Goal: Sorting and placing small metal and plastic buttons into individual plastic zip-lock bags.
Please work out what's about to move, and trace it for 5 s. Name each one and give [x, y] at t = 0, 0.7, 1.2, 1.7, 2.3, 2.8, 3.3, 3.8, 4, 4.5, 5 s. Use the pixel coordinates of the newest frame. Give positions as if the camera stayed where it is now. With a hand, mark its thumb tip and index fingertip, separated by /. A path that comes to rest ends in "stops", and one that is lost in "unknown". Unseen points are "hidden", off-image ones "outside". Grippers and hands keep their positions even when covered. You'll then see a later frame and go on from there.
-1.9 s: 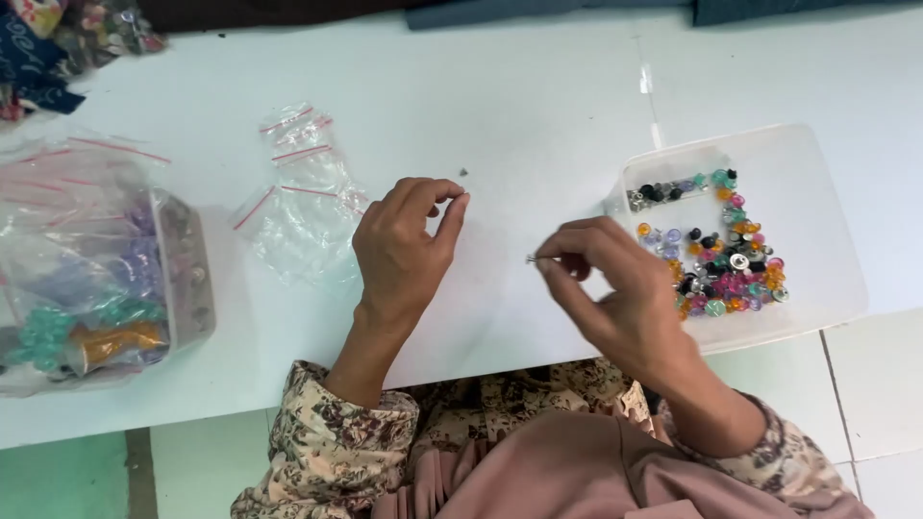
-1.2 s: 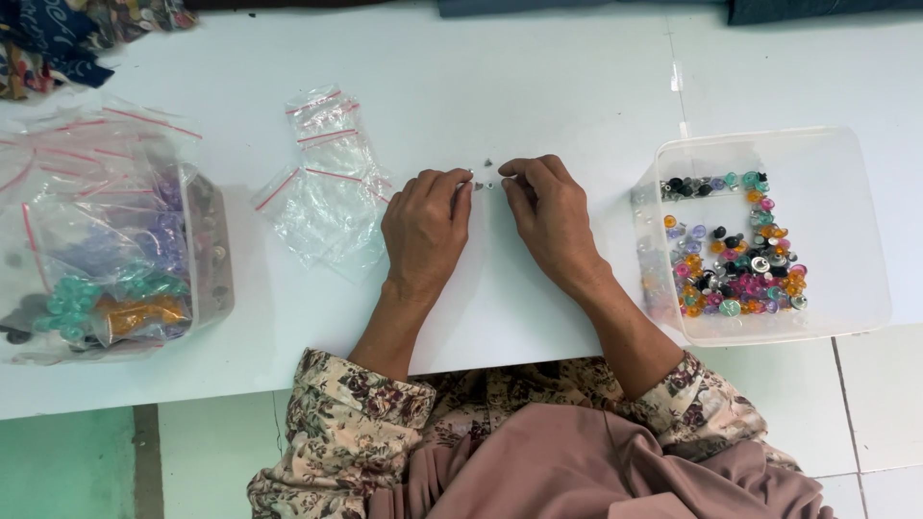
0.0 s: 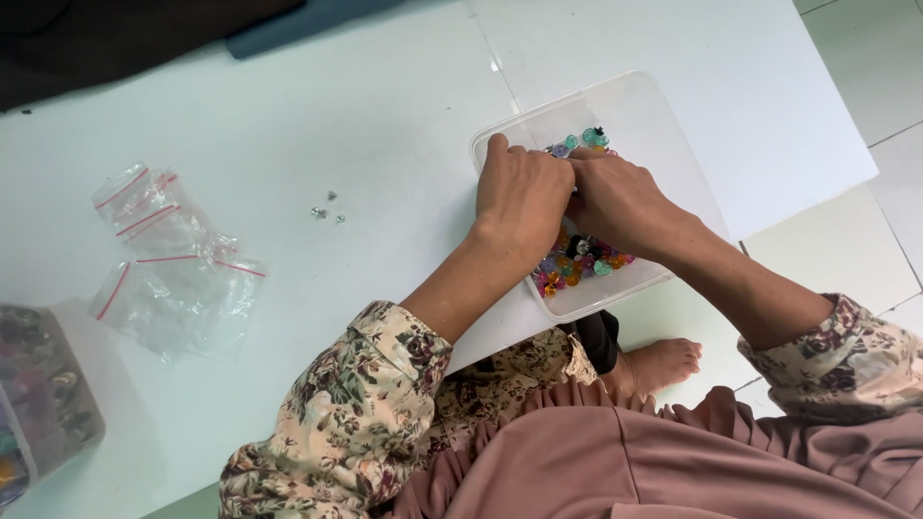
small silver metal button: hidden hidden [388, 217] [329, 247] stops
small silver metal button: hidden hidden [494, 241] [354, 243] [354, 238] stops
left hand: [527, 200]/[537, 207] [535, 180]/[539, 182] [376, 227]/[373, 227] [318, 254]/[312, 251] [327, 239]/[328, 222] [520, 205]/[535, 221] [537, 220]/[538, 215] [538, 220]/[540, 215] [538, 218]/[540, 214] [545, 194]/[550, 194] [368, 274]/[362, 280]
right hand: [576, 203]/[570, 203] [580, 190]/[572, 187] [499, 248]/[502, 232] [359, 245]/[359, 241] [364, 293]/[345, 283] [570, 209]/[567, 199] [584, 228]/[569, 212] [583, 230]/[571, 211] [585, 231]/[576, 216] [587, 198]/[581, 195] [410, 296]/[409, 286]

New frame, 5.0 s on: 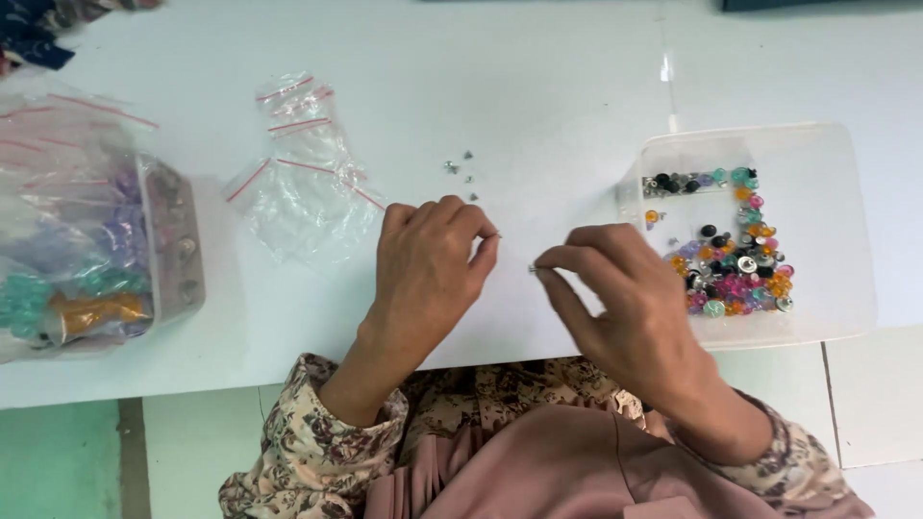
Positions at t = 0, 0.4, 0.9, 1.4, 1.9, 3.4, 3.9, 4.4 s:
small silver metal button: [499, 236] [457, 225] stops
small silver metal button: [532, 268] [477, 220] [467, 222] stops
left hand: [489, 237]/[484, 241] [449, 229]/[445, 224] [441, 223]/[449, 203] [667, 218]/[686, 214] [654, 215]/[662, 213] [450, 252]/[443, 250] [485, 236]/[497, 224] [670, 249]/[694, 263]
right hand: [540, 270]/[543, 261] [487, 225]/[487, 219] [491, 238]/[483, 218] [691, 247]/[700, 237] [689, 251]/[697, 239] [483, 248]/[481, 243] [509, 294]/[503, 281] [755, 291]/[716, 291]

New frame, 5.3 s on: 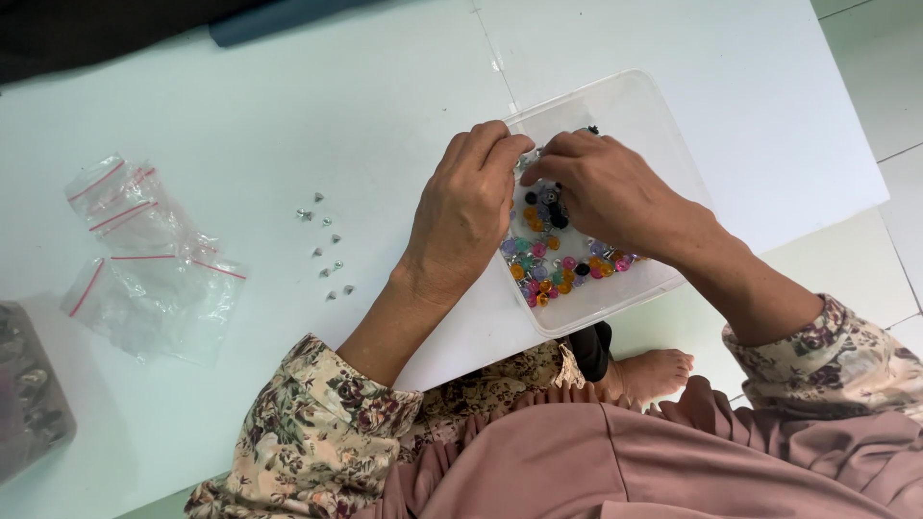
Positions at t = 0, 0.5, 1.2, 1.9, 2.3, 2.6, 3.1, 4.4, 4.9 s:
small silver metal button: hidden hidden hidden [334, 304] [344, 317] stops
small silver metal button: hidden hidden hidden [415, 333] [352, 317] [348, 317] hidden hidden hidden
left hand: [505, 160]/[525, 144] [512, 178]/[519, 178] [519, 157]/[522, 172] [313, 316]/[313, 325] [325, 329]/[323, 331] [315, 330]/[314, 321] [455, 232]/[457, 213] [526, 154]/[532, 166] [523, 128]/[533, 143]
right hand: [564, 180]/[534, 176] [566, 182]/[557, 167] [574, 173]/[573, 167] [428, 328]/[417, 316] [355, 313]/[352, 310] [357, 314]/[350, 311] [508, 221]/[500, 197] [574, 168]/[567, 156] [575, 147]/[577, 156]

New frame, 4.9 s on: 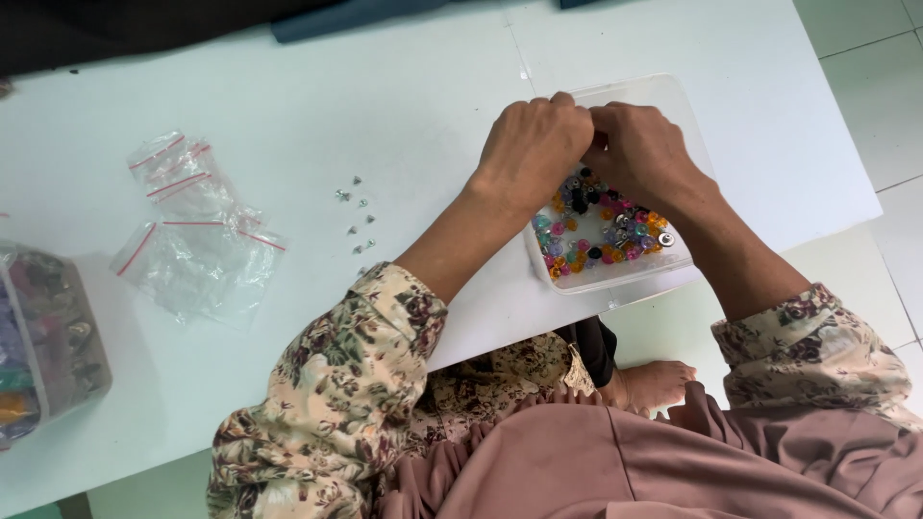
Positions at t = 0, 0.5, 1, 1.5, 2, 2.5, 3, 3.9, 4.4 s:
small silver metal button: hidden [357, 164] [338, 172] stops
small silver metal button: hidden [427, 252] [351, 169] stops
left hand: [548, 128]/[557, 142] [341, 172]/[349, 171] [323, 174]/[322, 172] [338, 156]/[344, 147] [528, 162]/[553, 173] [557, 141]/[561, 155] [558, 140]/[558, 155] [561, 130]/[562, 147] [554, 130]/[569, 151]
right hand: [596, 147]/[597, 155] [427, 262]/[424, 251] [354, 175]/[352, 168] [377, 239]/[362, 226] [610, 162]/[600, 160] [595, 174]/[599, 174] [604, 167]/[606, 171] [590, 171]/[590, 166] [618, 133]/[617, 138]

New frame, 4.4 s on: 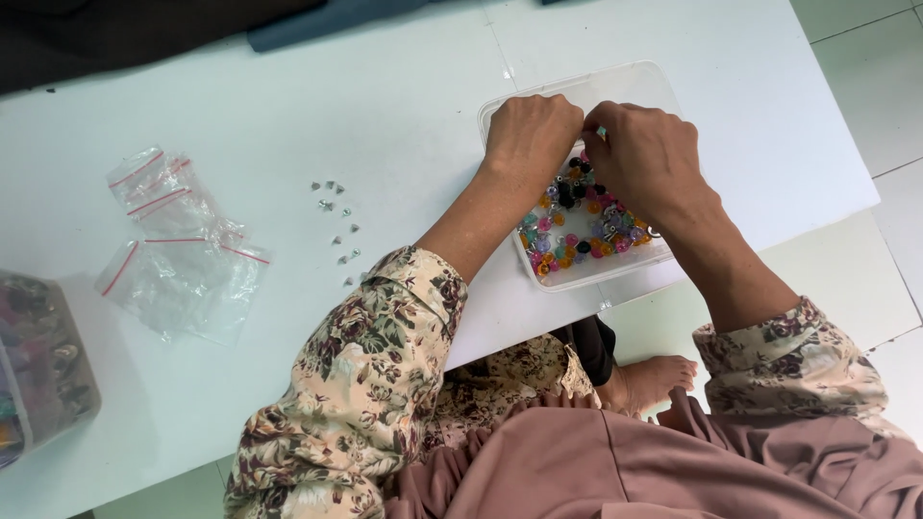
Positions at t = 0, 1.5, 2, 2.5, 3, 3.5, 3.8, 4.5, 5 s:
left hand: [534, 129]/[550, 149] [329, 286]/[323, 282] [391, 245]/[392, 233] [551, 193]/[553, 201] [540, 188]/[546, 192] [533, 187]/[538, 185] [532, 188]/[536, 187] [527, 169]/[545, 182] [339, 269]/[332, 265]
right hand: [597, 130]/[597, 135] [362, 264]/[356, 261] [441, 283]/[425, 274] [601, 226]/[584, 204] [580, 216]/[573, 204] [577, 215]/[576, 208] [578, 205]/[573, 198] [587, 165]/[585, 166] [385, 274]/[380, 270]

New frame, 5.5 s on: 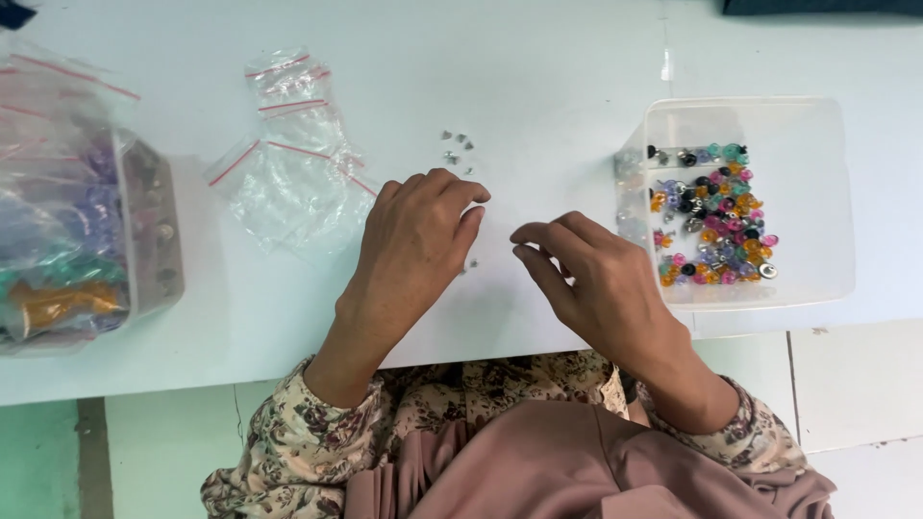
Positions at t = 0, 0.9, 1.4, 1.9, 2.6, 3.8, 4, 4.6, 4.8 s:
small silver metal button: [488, 240] [461, 232] [461, 232] [461, 232] hidden hidden hidden hidden hidden
clear zip-lock bag with red seal: [291, 192] [291, 192] [291, 192] [291, 192] [291, 192] [291, 192] [291, 192] [257, 207] [256, 201]
left hand: [477, 209]/[480, 193] [667, 215]/[667, 212] [656, 209]/[660, 209] [665, 200]/[664, 203] [484, 208]/[479, 207] [390, 266]/[381, 245] [393, 265]/[380, 244] [397, 267]/[384, 253] [396, 267]/[382, 251]
right hand: [524, 249]/[518, 238] [713, 243]/[694, 220] [700, 242]/[694, 230] [705, 236]/[702, 227] [542, 244]/[540, 232] [277, 178]/[270, 130] [288, 185]/[282, 137] [243, 195]/[246, 154] [244, 191]/[242, 170]

